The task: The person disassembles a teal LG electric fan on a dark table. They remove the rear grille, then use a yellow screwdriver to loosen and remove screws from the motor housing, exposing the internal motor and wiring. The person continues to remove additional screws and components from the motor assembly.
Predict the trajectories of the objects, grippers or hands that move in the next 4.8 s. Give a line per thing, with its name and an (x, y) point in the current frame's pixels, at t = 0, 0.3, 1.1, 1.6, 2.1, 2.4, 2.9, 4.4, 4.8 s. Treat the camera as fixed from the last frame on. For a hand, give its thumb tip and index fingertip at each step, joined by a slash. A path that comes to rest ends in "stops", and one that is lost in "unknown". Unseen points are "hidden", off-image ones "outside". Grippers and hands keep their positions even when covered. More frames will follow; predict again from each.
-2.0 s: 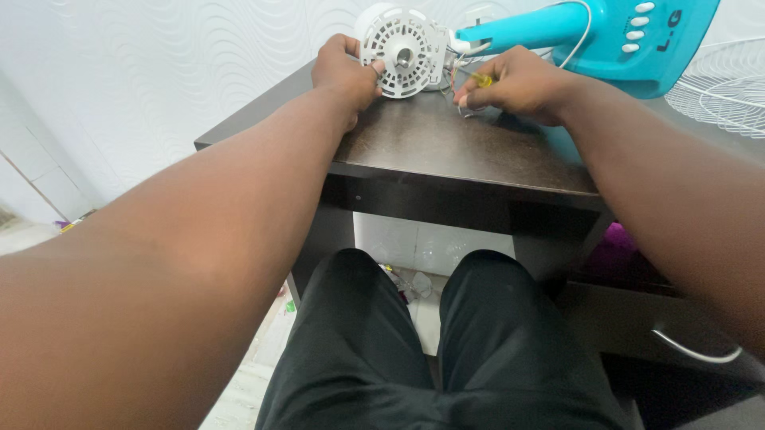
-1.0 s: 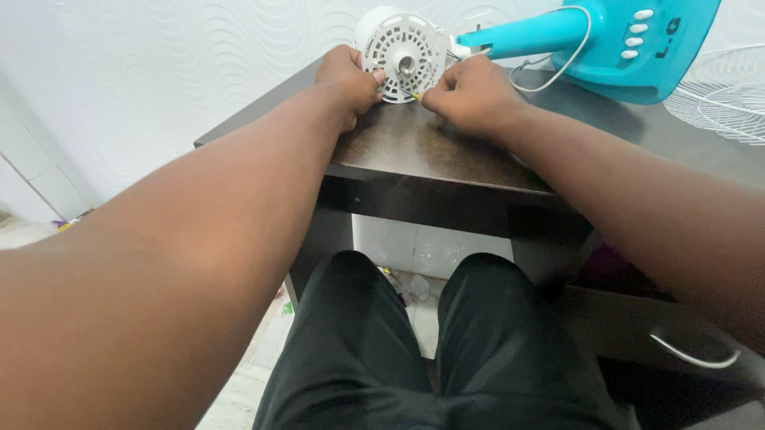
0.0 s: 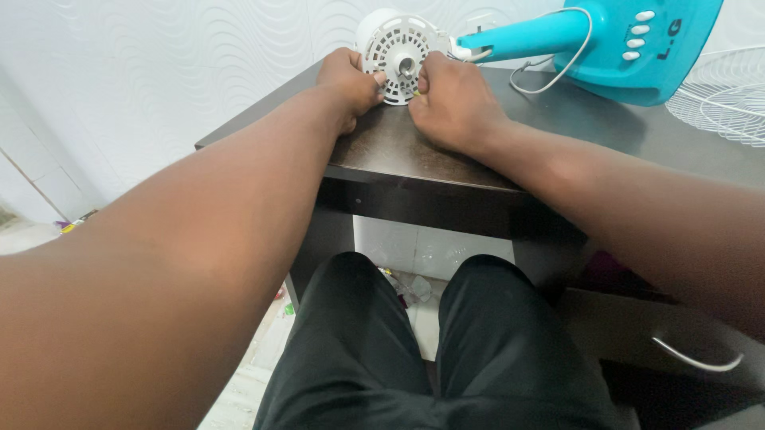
white perforated motor cover: (404, 62) (402, 60) (402, 61) (403, 62) (401, 61) (401, 62) (404, 60) (411, 69) (426, 75)
yellow screwdriver: (417, 94) hidden hidden (427, 96) (442, 86) (441, 84) (438, 89) (466, 52) (486, 60)
left hand: (384, 76)/(376, 80) (384, 73)/(375, 76) (383, 74)/(375, 76) (382, 75)/(373, 72) (379, 75)/(369, 65) (383, 73)/(379, 62) (382, 72)/(373, 59) (391, 82)/(382, 74) (409, 87)/(404, 84)
right hand: (420, 98)/(429, 86) (424, 102)/(413, 100) (422, 89)/(431, 72) (423, 100)/(434, 65) (453, 81)/(464, 79) (453, 75)/(465, 73) (447, 94)/(460, 90) (448, 58)/(476, 49) (463, 72)/(458, 75)

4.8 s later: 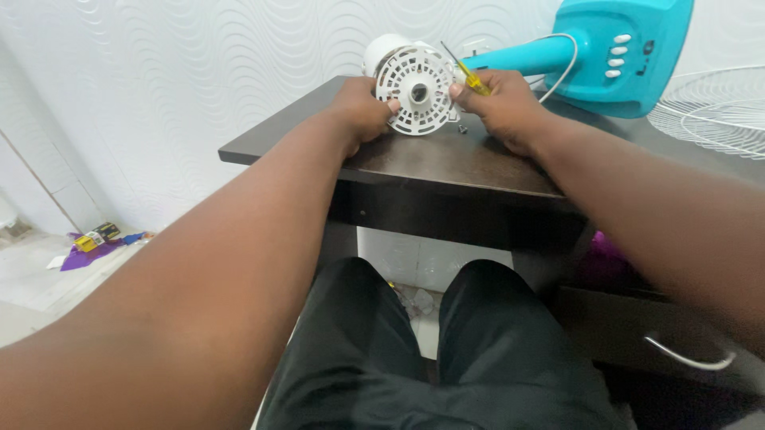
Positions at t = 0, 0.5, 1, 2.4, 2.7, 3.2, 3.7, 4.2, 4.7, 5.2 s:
white perforated motor cover: (417, 91) (445, 90) (473, 104) (476, 100) (476, 98) (477, 96) (474, 98) (483, 71) (530, 72) (547, 118)
yellow screwdriver: (471, 78) (500, 79) (517, 89) (521, 86) (521, 86) (521, 86) (521, 86) (535, 75) (596, 65) (617, 74)
fan motor in white housing: (387, 54) (413, 71) stops
left hand: (402, 101)/(398, 99) (425, 104)/(416, 96) (437, 130)/(434, 124) (441, 120)/(448, 100) (440, 116)/(449, 104) (440, 116)/(447, 99) (441, 120)/(447, 98) (453, 117)/(446, 77) (457, 127)/(450, 108) (460, 132)/(457, 125)
right hand: (450, 88)/(446, 92) (483, 93)/(479, 99) (496, 118)/(505, 93) (499, 103)/(506, 87) (498, 104)/(507, 87) (498, 103)/(507, 87) (501, 100)/(507, 87) (514, 87)/(519, 83) (571, 69)/(569, 82) (604, 96)/(614, 98)

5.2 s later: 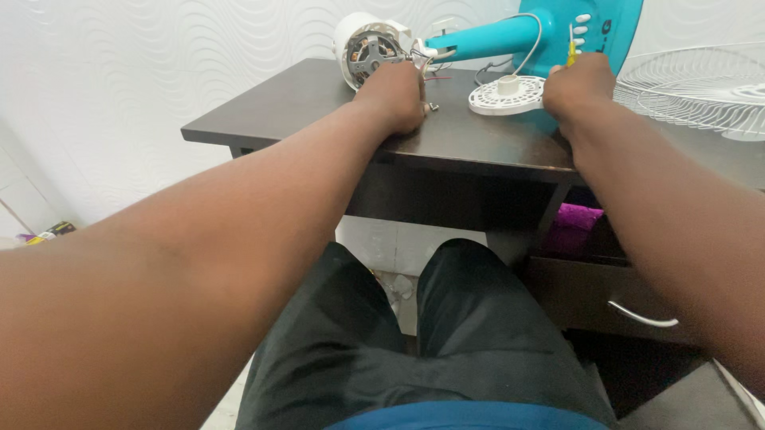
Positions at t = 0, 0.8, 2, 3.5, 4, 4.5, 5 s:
white perforated motor cover: (508, 96) (502, 106) (571, 114) (593, 116) (586, 124) stops
yellow screwdriver: (571, 50) (527, 83) (604, 96) (615, 95) (492, 107) hidden hidden
left hand: (423, 110)/(420, 104) (438, 109)/(421, 101) (531, 121)/(528, 105) (543, 115)/(544, 98) (430, 104)/(425, 100) (424, 114)/(421, 108) (405, 111)/(396, 108)
right hand: (559, 72)/(570, 73) (505, 106)/(530, 100) (591, 115)/(614, 101) (593, 109)/(624, 91) (493, 113)/(513, 103) (447, 107)/(450, 93) (418, 118)/(416, 108)

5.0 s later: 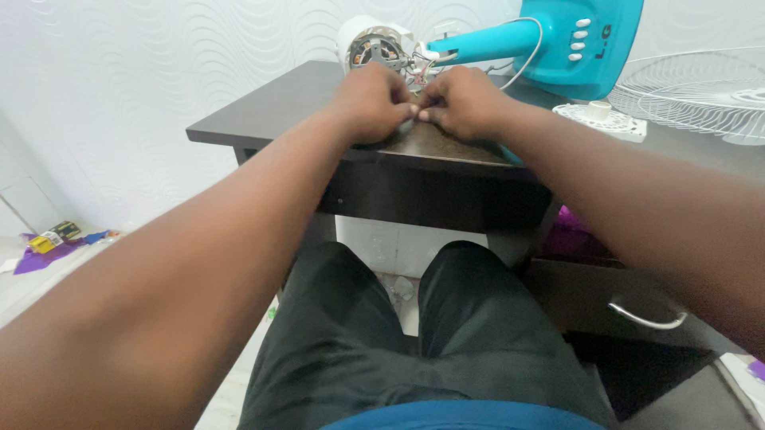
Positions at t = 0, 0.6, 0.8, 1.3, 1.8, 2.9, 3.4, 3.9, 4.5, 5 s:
small silver screw: hidden hidden hidden hidden hidden hidden hidden (358, 132) (334, 133) (317, 130)
left hand: (412, 111)/(403, 108) (328, 107)/(322, 105) (314, 105)/(310, 110) (274, 111)/(271, 113) (278, 123)/(276, 121) (282, 124)/(278, 120) (283, 128)/(281, 122) (275, 120)/(281, 119) (279, 126)/(280, 116) (277, 125)/(278, 111)
right hand: (424, 119)/(422, 109) (360, 124)/(359, 117) (339, 116)/(340, 111) (291, 118)/(290, 114) (289, 123)/(292, 118) (291, 125)/(301, 123) (298, 104)/(303, 100) (345, 109)/(338, 101) (339, 135)/(333, 129) (310, 137)/(312, 134)

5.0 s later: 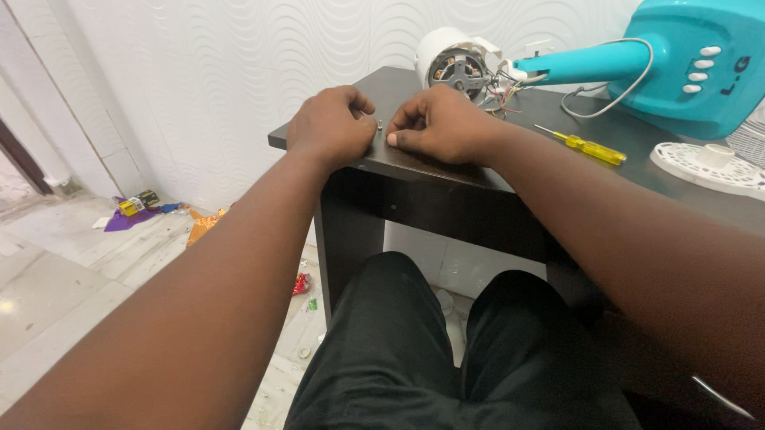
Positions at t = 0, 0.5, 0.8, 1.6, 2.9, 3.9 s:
small silver screw: (402, 135) (385, 131) (384, 129) (382, 124) (374, 123) (374, 123)
left hand: (364, 126)/(365, 112) (365, 126)/(367, 112) (364, 122)/(367, 112) (367, 121)/(365, 119) (368, 104)/(362, 102) (438, 85)/(422, 82)
right hand: (395, 142)/(396, 139) (390, 136)/(389, 131) (385, 130)/(386, 120) (382, 135)/(392, 110) (415, 119)/(416, 117) (465, 85)/(465, 96)

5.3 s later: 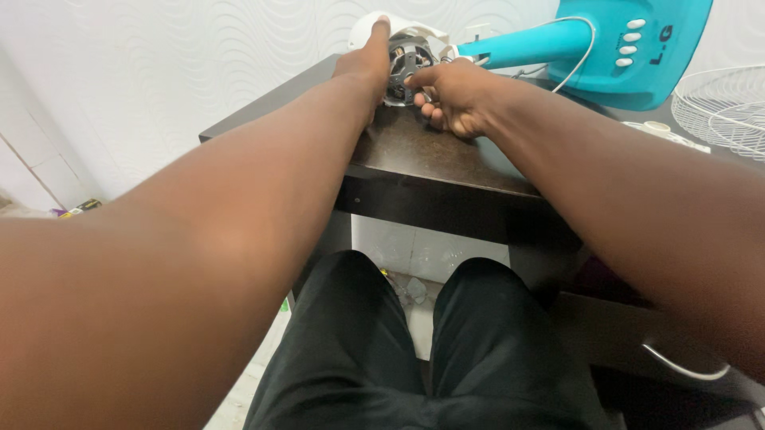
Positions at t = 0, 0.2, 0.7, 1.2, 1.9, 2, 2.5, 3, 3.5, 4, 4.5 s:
fan motor in white housing: (404, 60) (401, 62) (395, 65) (398, 69) (401, 61) (401, 60) (404, 59) (399, 57) (389, 59) stops
left hand: (381, 19)/(376, 73) (400, 12)/(385, 65) (388, 31)/(386, 74) (372, 44)/(336, 66) (369, 38)/(360, 47) (366, 41)/(358, 47) (352, 28)/(352, 52) (356, 27)/(363, 60) (349, 19)/(365, 46) (345, 14)/(362, 41) (337, 13)/(359, 40)
right hand: (412, 79)/(414, 93) (413, 63)/(417, 87) (413, 68)/(411, 88) (411, 84)/(411, 95) (418, 77)/(414, 86) (420, 77)/(416, 85) (429, 69)/(423, 77) (422, 64)/(414, 70) (417, 68)/(412, 71) (413, 66)/(415, 73) (408, 58)/(411, 72)

